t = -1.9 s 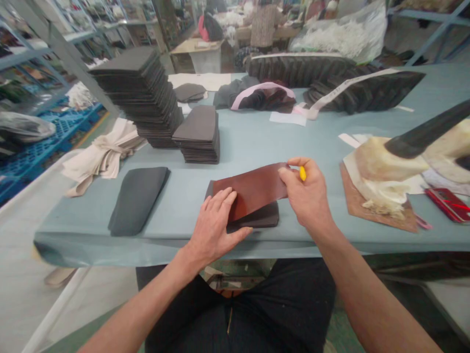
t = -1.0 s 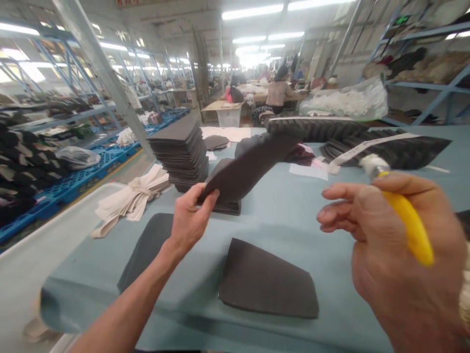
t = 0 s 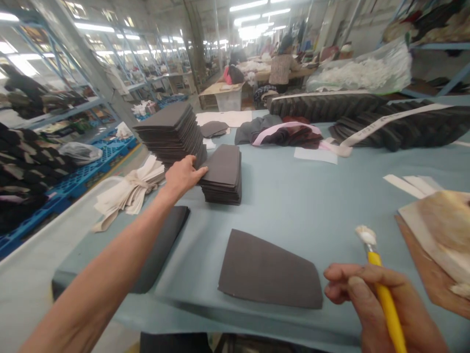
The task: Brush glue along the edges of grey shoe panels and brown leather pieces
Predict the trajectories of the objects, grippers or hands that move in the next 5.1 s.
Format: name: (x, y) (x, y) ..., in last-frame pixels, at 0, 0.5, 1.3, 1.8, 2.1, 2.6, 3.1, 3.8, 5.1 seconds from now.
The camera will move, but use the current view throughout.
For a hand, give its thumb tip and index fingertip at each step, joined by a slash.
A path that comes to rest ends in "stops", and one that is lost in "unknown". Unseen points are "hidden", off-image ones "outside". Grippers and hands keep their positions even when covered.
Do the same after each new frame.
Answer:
yellow-handled glue brush: (379, 277) (341, 299) (332, 255) (335, 271) (336, 274) (327, 267) (363, 341) (339, 345) (326, 337)
left hand: (206, 168)/(198, 162) (231, 264)/(234, 252) (268, 305)/(270, 284) (266, 302)/(269, 283) (265, 302)/(268, 283) (267, 302)/(270, 282) (247, 282)/(251, 269) (231, 268)/(237, 254) (239, 270)/(238, 252)
right hand: (347, 278)/(349, 281) (392, 299)/(332, 285) (341, 236)/(334, 250) (331, 253)/(340, 272) (344, 240)/(339, 268) (354, 252)/(324, 258) outside/(355, 352) outside outside

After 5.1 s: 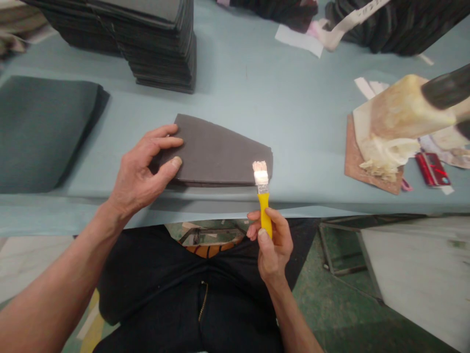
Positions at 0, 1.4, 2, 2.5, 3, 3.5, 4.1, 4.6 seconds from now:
yellow-handled glue brush: (264, 203) (261, 202) (261, 204) (249, 207) (230, 211) (217, 211) (202, 210) (189, 212)
left hand: (181, 160)/(182, 144) (182, 161)/(187, 144) (182, 160)/(186, 143) (181, 161)/(188, 143) (181, 160)/(190, 142) (177, 159)/(189, 143) (162, 159)/(187, 143) (162, 162)/(187, 145)
right hand: (259, 232)/(263, 215) (263, 214)/(246, 229) (262, 216)/(247, 231) (250, 217)/(237, 234) (229, 222)/(219, 240) (214, 220)/(207, 237) (197, 221)/(193, 237) (185, 222)/(183, 240)

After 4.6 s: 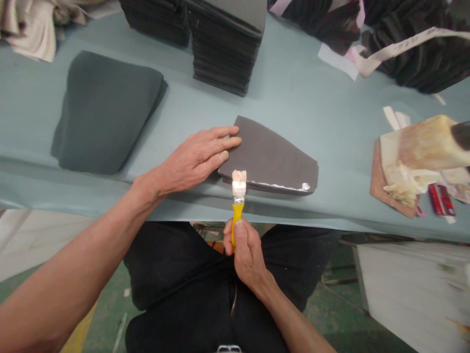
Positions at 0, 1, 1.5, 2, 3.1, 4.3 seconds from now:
yellow-handled glue brush: (238, 209) (224, 206) (222, 207) (228, 217) (231, 200) (237, 215)
right hand: (241, 219)/(226, 235) (223, 215)/(210, 229) (219, 217)/(206, 230) (222, 225)/(212, 227) (233, 209)/(218, 222) (237, 221)/(229, 233)

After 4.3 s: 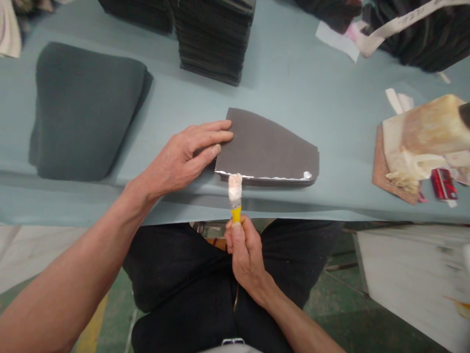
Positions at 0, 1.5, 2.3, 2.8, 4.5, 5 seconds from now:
yellow-handled glue brush: (236, 214) (261, 210) (295, 200) (300, 205) (331, 205) (459, 204)
left hand: (223, 151)/(238, 139) (224, 149)/(237, 136) (225, 150)/(235, 135) (225, 149)/(236, 135) (219, 147)/(231, 133) (217, 147)/(229, 133)
right hand: (236, 220)/(229, 232) (258, 216)/(249, 218) (283, 208)/(272, 205) (293, 211)/(280, 203) (329, 217)/(324, 207) outside/(455, 198)

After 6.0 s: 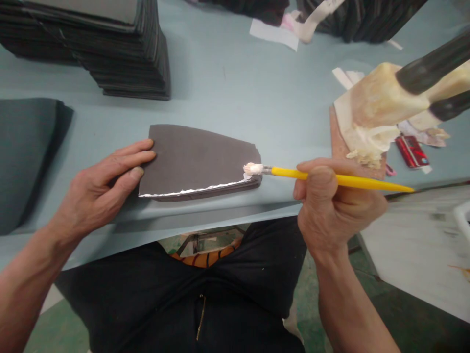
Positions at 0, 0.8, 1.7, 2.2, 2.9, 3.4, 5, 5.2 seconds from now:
yellow-handled glue brush: (316, 177) (331, 177) (314, 181) (204, 189) (180, 182) (226, 175) hidden hidden
right hand: (320, 163)/(297, 173) (314, 161)/(303, 172) (290, 166)/(287, 176) (175, 175)/(190, 189) (155, 166)/(170, 184) (204, 158)/(214, 180) unknown

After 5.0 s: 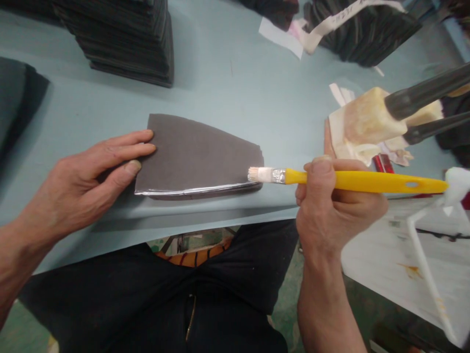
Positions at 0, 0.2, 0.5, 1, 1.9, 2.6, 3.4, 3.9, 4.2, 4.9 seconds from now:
yellow-handled glue brush: hidden hidden (318, 133) (202, 71) (172, 75) (192, 78) (240, 96) (260, 104) (273, 110) (311, 114)
left hand: (138, 166)/(159, 149) (137, 167)/(157, 149) (136, 173)/(156, 153) (139, 174)/(154, 155) (138, 176)/(152, 156) (136, 177)/(152, 154) (136, 175)/(154, 154) (132, 173)/(152, 151) (131, 172)/(150, 149) (132, 171)/(149, 147)

